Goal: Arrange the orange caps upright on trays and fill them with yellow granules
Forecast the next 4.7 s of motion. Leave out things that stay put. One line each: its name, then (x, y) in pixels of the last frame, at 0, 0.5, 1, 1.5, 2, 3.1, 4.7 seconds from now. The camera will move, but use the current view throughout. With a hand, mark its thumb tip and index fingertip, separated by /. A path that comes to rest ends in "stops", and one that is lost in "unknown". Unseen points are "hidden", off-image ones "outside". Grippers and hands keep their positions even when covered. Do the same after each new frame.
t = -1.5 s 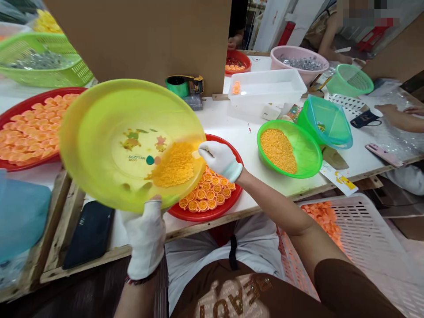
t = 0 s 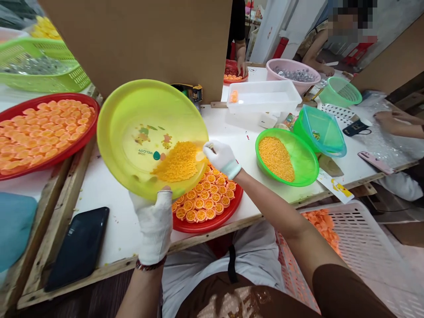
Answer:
yellow-green plastic basin: (152, 139) (141, 143) (119, 144) (153, 143) (100, 149) (114, 137) (88, 147)
small white spoon: (201, 155) (200, 151) (203, 147) (190, 163) (203, 153) (197, 144) (187, 147)
left hand: (170, 184)/(145, 172) (161, 186)/(137, 174) (150, 189)/(124, 178) (168, 188)/(144, 174) (140, 192)/(109, 182) (144, 182)/(115, 171) (132, 190)/(99, 180)
right hand: (205, 148)/(204, 153) (209, 144)/(210, 147) (207, 148)/(205, 150) (197, 155)/(197, 159) (208, 148)/(207, 151) (205, 138)/(205, 141) (191, 144)/(193, 149)

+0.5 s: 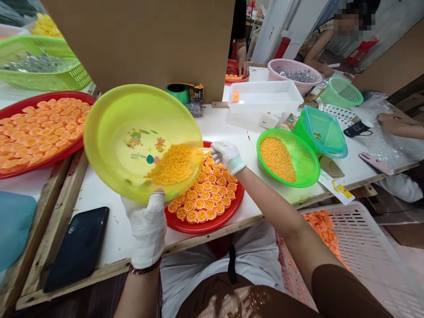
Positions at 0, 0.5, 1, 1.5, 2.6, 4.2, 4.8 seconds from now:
yellow-green plastic basin: (143, 143) (120, 144) (155, 143) (102, 148) (116, 137) (90, 146) (138, 140)
small white spoon: (202, 151) (205, 148) (192, 163) (205, 153) (198, 144) (189, 147) (177, 163)
left hand: (163, 186)/(138, 174) (152, 189)/(126, 178) (170, 189)/(146, 174) (141, 193)/(111, 182) (146, 183)/(116, 171) (133, 191)/(100, 180) (156, 187)/(132, 175)
right hand: (210, 144)/(212, 147) (209, 148)/(207, 150) (198, 156)/(199, 159) (210, 148)/(209, 151) (206, 138)/(207, 142) (193, 144)/(194, 149) (177, 153)/(182, 158)

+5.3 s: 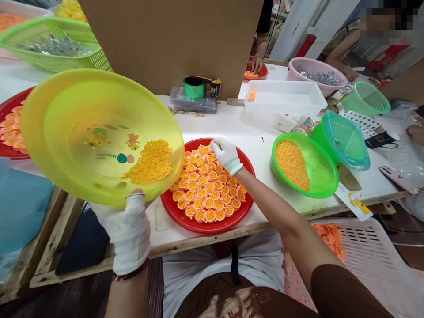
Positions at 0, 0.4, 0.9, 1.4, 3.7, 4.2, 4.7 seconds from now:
yellow-green plastic basin: (103, 138) (128, 127) (121, 133) (84, 139) (333, 148) (337, 168) (319, 168)
small white spoon: (208, 148) (199, 147) (191, 151) (195, 146) hidden (336, 194) (336, 194)
round red tray of filled caps: (207, 185) (207, 185) (207, 185) (207, 185) (207, 185) (207, 185) (199, 184)
left hand: (145, 188)/(110, 172) (159, 184)/(129, 169) (152, 185)/(123, 170) (136, 192)/(99, 175) (313, 158)/(304, 155) (322, 165)/(306, 161) (244, 237)/(238, 246)
right hand: (213, 144)/(213, 150) (204, 140)/(204, 148) (200, 143)/(201, 147) (197, 145)/(198, 151) unknown

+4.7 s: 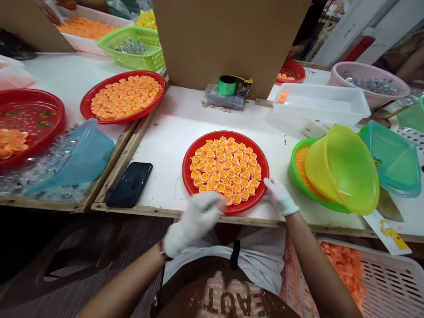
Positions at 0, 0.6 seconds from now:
round red tray of filled caps: (217, 167) (208, 164)
left hand: (243, 208)/(237, 217) (150, 186)/(155, 181)

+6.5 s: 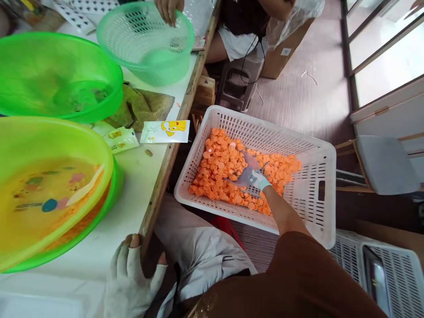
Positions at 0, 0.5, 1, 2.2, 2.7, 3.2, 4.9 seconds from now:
translucent blue scoop: hidden (247, 177) (241, 205) hidden hidden hidden hidden
scoopful of orange caps: hidden (240, 172) (227, 195) outside outside outside outside
left hand: (163, 255)/(136, 236) (162, 257)/(134, 237) (104, 299)/(107, 244) outside outside outside outside

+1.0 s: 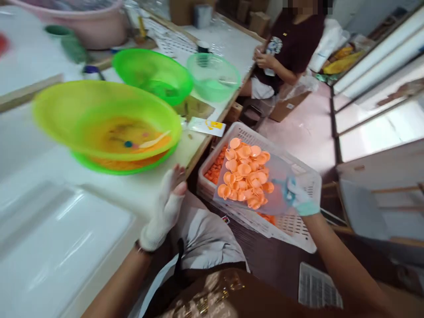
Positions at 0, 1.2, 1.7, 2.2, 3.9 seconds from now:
translucent blue scoop: (255, 181) hidden outside (58, 88) (58, 88)
scoopful of orange caps: (245, 174) outside outside outside outside
left hand: (185, 185)/(179, 167) outside outside/(4, 292) outside (2, 266)/outside

